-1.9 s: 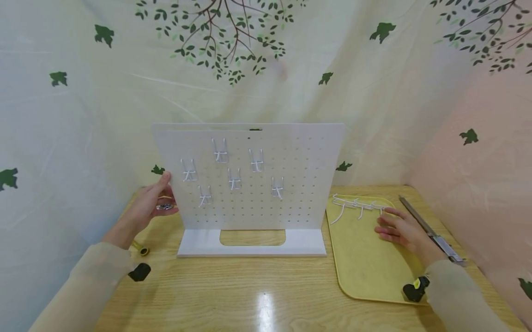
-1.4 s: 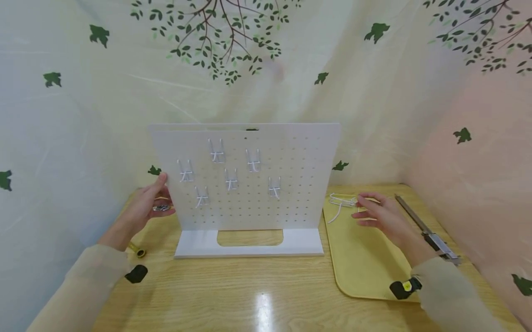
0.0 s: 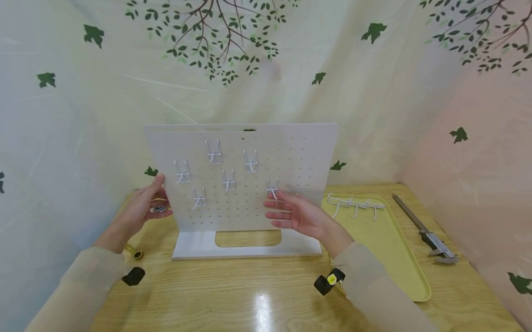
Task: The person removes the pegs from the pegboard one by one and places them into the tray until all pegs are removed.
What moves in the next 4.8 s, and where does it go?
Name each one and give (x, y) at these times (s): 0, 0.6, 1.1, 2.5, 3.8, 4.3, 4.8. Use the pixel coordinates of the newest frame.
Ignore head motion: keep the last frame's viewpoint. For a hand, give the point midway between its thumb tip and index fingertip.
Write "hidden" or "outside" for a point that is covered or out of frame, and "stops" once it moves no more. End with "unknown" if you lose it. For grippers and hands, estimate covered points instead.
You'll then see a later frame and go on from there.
white wire peg hook: (273, 189) (273, 189) (272, 189) (284, 185) (332, 179) (353, 192) (355, 207)
right hand: (273, 196) (270, 195) (270, 195) (279, 195) (326, 191) (349, 202) (352, 216)

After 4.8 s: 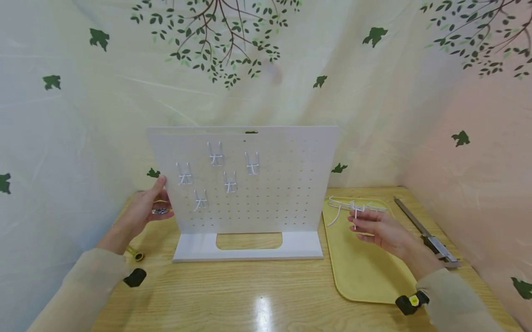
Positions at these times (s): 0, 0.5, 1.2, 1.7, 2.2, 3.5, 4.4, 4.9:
white wire peg hook: (357, 210) (354, 221) (347, 227) (345, 230) (339, 228) stops
right hand: (353, 219) (350, 227) (345, 234) (343, 235) (341, 234) (340, 237) (297, 191) (266, 179)

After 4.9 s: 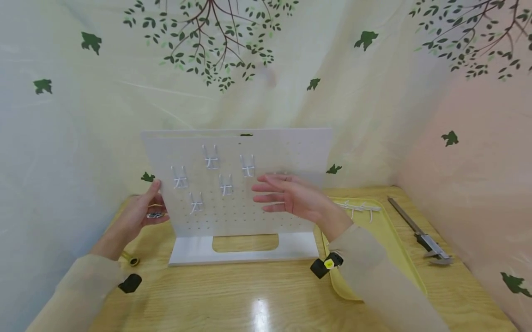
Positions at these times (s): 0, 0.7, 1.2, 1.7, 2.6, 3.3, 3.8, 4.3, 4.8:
white wire peg hook: (248, 167) (248, 167) (248, 168) (248, 167) (248, 167) (259, 167) (291, 163) (324, 174) (355, 194)
right hand: (262, 181) (245, 174) (244, 173) (244, 172) (243, 173) (254, 174) (284, 175) (314, 187) (344, 200)

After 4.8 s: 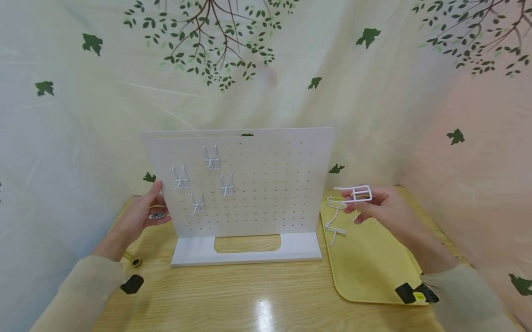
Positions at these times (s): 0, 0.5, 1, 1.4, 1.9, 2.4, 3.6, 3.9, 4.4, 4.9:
white wire peg hook: (357, 194) (377, 201) (383, 206) (370, 205) (366, 214) (364, 223) (360, 229) (357, 230) stops
right hand: (346, 200) (366, 206) (372, 209) (364, 215) (364, 223) (362, 230) (360, 232) (357, 233) (357, 235) (362, 233)

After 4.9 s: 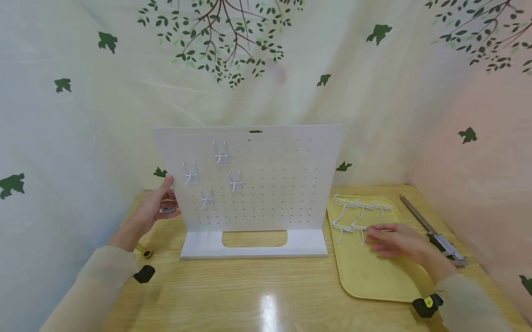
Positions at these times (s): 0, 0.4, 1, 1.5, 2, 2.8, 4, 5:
right hand: (369, 231) (363, 219) (324, 203) (292, 194) (273, 193) (228, 167) (213, 163) (210, 161)

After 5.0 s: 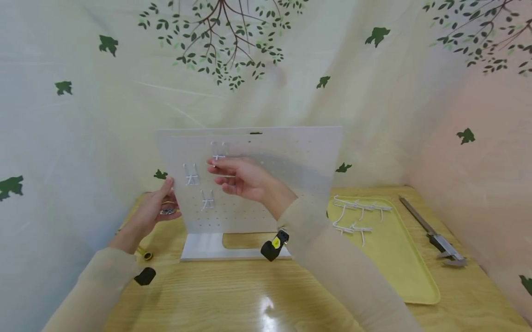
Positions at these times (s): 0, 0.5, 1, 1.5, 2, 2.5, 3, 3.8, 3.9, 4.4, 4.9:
white wire peg hook: (219, 157) (217, 157) (230, 153) (243, 156) (264, 159) (285, 161) (314, 162) (366, 171) (371, 175) (388, 197) (390, 221)
right hand: (211, 162) (211, 164) (225, 164) (240, 170) (260, 172) (281, 174) (309, 175) (359, 183) (364, 186) (384, 208) (391, 229)

